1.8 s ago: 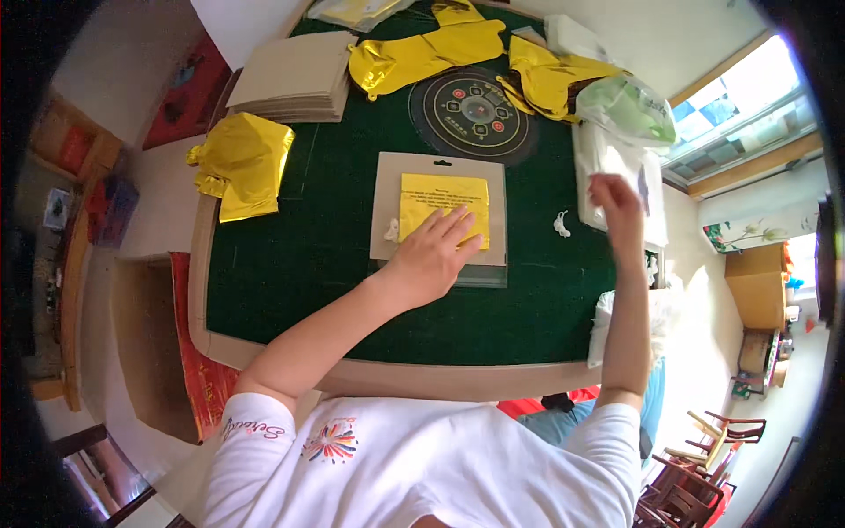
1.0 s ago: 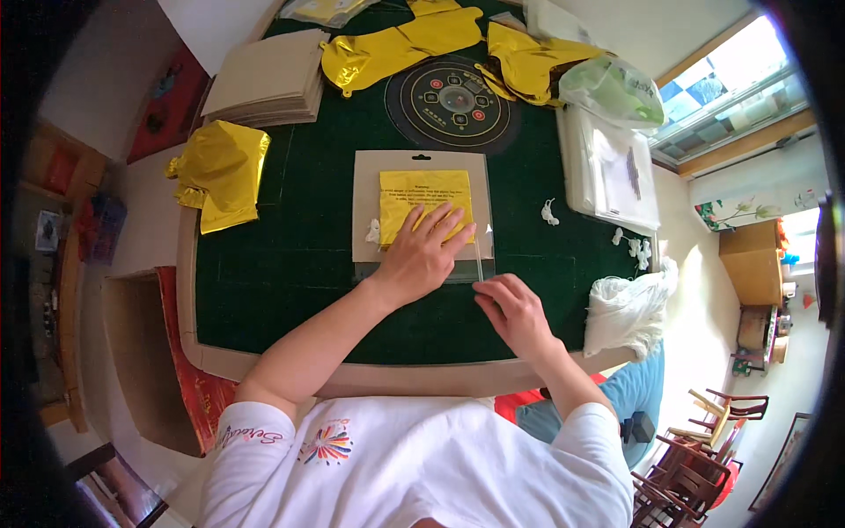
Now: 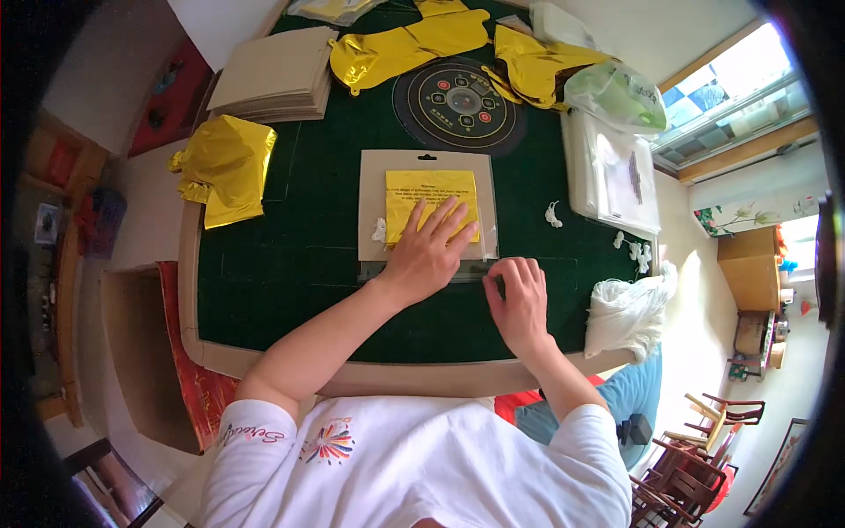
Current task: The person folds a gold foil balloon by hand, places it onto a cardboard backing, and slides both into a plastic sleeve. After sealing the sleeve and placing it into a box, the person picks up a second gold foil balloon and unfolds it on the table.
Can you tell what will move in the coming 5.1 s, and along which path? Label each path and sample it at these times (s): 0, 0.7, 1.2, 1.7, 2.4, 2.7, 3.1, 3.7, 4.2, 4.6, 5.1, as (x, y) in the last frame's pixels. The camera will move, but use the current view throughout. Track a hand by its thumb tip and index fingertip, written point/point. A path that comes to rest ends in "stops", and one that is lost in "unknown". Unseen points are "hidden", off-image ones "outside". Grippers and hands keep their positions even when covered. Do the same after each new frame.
clear sleeve with cardboard and folded gold balloon: (429, 207) (433, 207) (438, 214) (432, 222) (426, 215) (425, 212) (425, 211) (430, 210) (432, 218) (409, 228) (406, 237)
left hand: (455, 251)/(472, 225) (464, 249)/(474, 225) (480, 253)/(484, 227) (476, 261)/(479, 233) (468, 256)/(475, 228) stops
right hand: (489, 280)/(496, 272) (489, 267)/(494, 262) (500, 253)/(509, 256) (496, 261)/(501, 262) (500, 244)/(494, 229) (496, 240)/(493, 227) (496, 267)/(496, 255) (490, 273)/(491, 260) (494, 271)/(497, 250) (469, 279)/(474, 249) (497, 271)/(502, 255)

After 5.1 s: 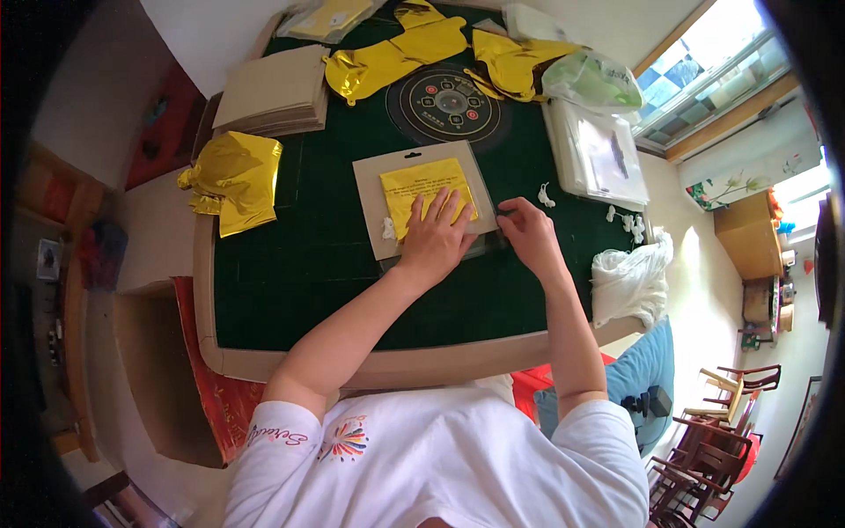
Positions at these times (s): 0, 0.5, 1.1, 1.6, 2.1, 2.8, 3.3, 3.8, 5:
clear sleeve with cardboard and folded gold balloon: (424, 198) (430, 194) (442, 197) (440, 193) (428, 195) (435, 187) (439, 182) (427, 190) (435, 186)
thin translucent adhesive liner strip: hidden hidden hidden hidden hidden (494, 213) (342, 202) hidden hidden
left hand: (466, 233)/(468, 203) (471, 232)/(472, 202) (484, 247)/(491, 230) (503, 243)/(505, 236) (493, 251)/(498, 248) (495, 239)/(503, 231) (276, 189)/(279, 179) (194, 220)/(199, 217) (384, 232)/(409, 222)
right hand: (503, 217)/(505, 204) (502, 237)/(507, 211) (499, 224)/(507, 223) (497, 213)/(501, 215) (488, 212)/(493, 215) (492, 209)/(495, 210) (495, 205)/(501, 208) (485, 211)/(492, 214) (516, 217)/(496, 197)

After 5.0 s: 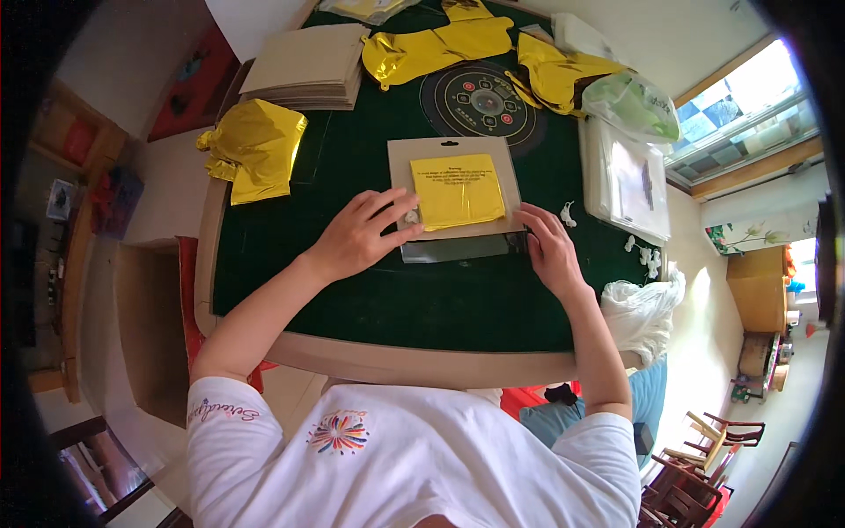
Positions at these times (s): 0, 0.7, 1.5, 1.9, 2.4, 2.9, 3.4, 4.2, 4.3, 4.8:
clear sleeve with cardboard and folded gold balloon: (456, 189) (465, 181) (467, 173) (467, 171) (471, 173) (472, 177) (470, 183) (466, 195) (459, 200) (466, 218)
left hand: (393, 229)/(421, 223) (415, 229)/(426, 219) (416, 210)/(423, 205) (418, 207)/(415, 202) (420, 209)/(415, 203) (409, 209)/(408, 188) (466, 257)/(479, 223) (396, 198)/(384, 178) (395, 201)/(391, 186) (389, 241)/(398, 232)
right hand: (537, 236)/(520, 212) (547, 246)/(522, 213) (529, 216)/(532, 213) (522, 212)/(529, 211) (524, 213)/(529, 203) (531, 215)/(534, 198) (534, 244)/(521, 219) (539, 217)/(545, 194) (534, 216)/(539, 197) (524, 239)/(515, 230)

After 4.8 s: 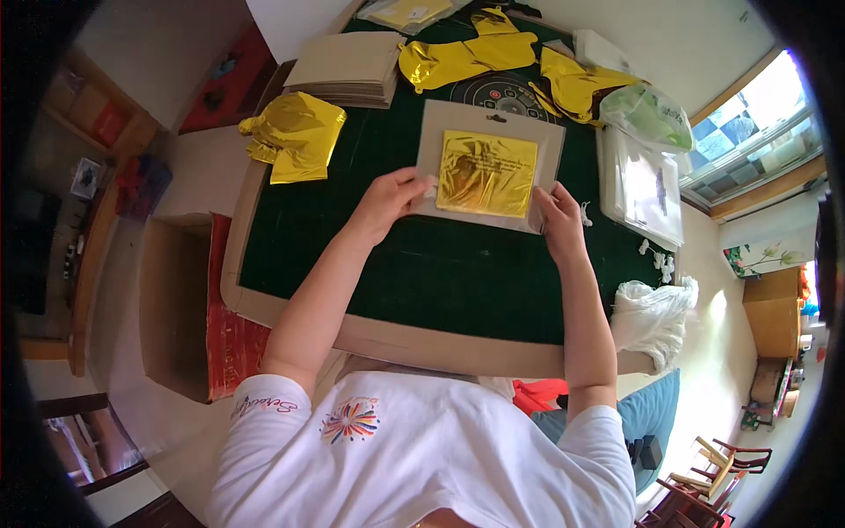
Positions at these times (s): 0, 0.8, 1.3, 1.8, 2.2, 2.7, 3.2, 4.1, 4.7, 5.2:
clear sleeve with cardboard and folded gold balloon: (488, 169) (462, 201) (461, 185) (410, 177) (110, 302) (180, 367) (178, 343) (177, 288) stops
stack of folded gold foil balloons: (297, 133) (297, 133) (297, 133) (297, 133) (297, 133) (297, 133) (297, 133) (291, 128) (272, 125) (275, 130)
left hand: (428, 179)/(433, 178) (384, 274)/(393, 266) (401, 261)/(406, 254) (358, 269)/(370, 258) (95, 344)/(98, 339) (159, 371)/(155, 368) (169, 348)/(170, 347) (244, 106)/(233, 105) (216, 124)/(226, 128) (220, 125)/(212, 131)
right hand: (535, 190)/(528, 185) (514, 261)/(506, 243) (515, 274)/(503, 255) (472, 284)/(463, 254) (437, 321)/(432, 306) (367, 295)/(366, 284) (404, 235)/(397, 230) (356, 86)/(350, 79) (265, 113)/(273, 116) (273, 112)/(276, 115)

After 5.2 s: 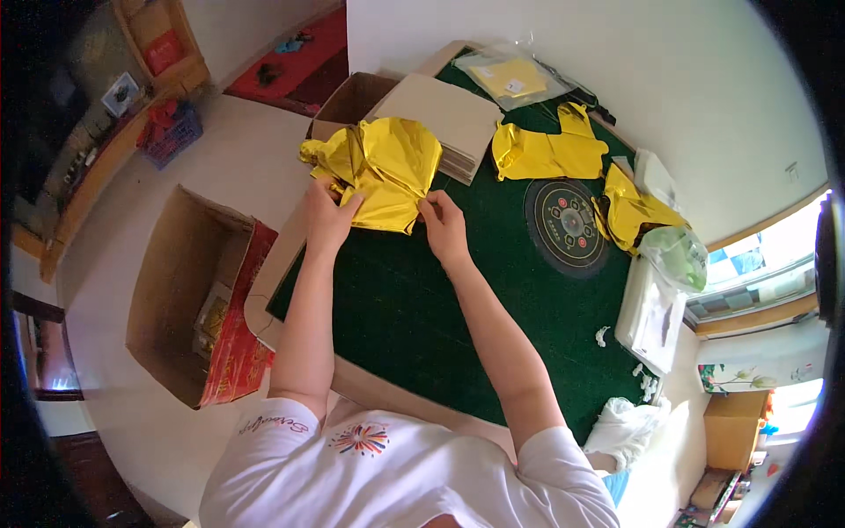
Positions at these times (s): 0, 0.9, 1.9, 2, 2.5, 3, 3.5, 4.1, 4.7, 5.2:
gold foil letter A balloon: (399, 165) (435, 192) (539, 293) (534, 297) (578, 305) (571, 297) (558, 315) (558, 312) (562, 294) (563, 288)
stack of folded gold foil balloons: (357, 169) (364, 143) (378, 177) stops
left hand: (357, 187)/(335, 182) (385, 166)/(382, 163) (421, 194)/(407, 192) (427, 204)/(408, 195) (557, 315)/(572, 297) (564, 292)/(570, 276) (546, 330)/(567, 310) (563, 289)/(573, 266) (579, 250)/(580, 226) (572, 239)/(576, 219)
right hand: (421, 203)/(422, 206) (444, 210)/(442, 214) (611, 300)/(604, 298) (600, 308)/(596, 301) (607, 320)/(629, 302) (629, 342)/(638, 327) (649, 309)/(647, 305) (595, 306)/(599, 289) unknown

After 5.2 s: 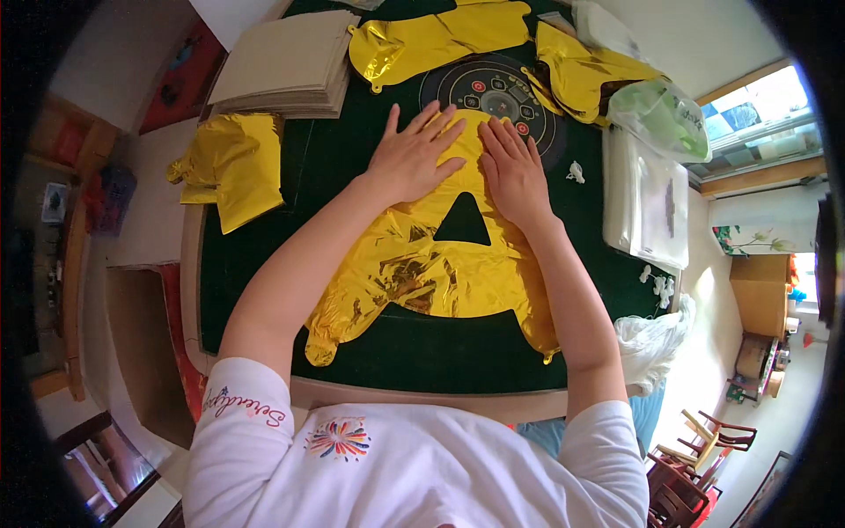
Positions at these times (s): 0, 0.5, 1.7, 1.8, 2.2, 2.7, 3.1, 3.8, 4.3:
crumpled gold foil balloon: (581, 74) (581, 74) (581, 74) (581, 74) (581, 74) (585, 66) (575, 58) (488, 7) outside
left hand: (451, 159)/(452, 118) (414, 321)/(417, 257) (467, 444)/(508, 394) (439, 388)/(469, 324) (381, 80)/(388, 46) (502, 76)/(505, 54) (558, 33)/(546, 11) outside unknown
right hand: (486, 157)/(487, 127) (485, 182)/(485, 145) (499, 173)/(500, 132) (498, 163)/(500, 121) (443, 70)/(441, 41) (613, 47)/(639, 57) (603, 24)/(609, 26) (570, 32)/(580, 13) outside

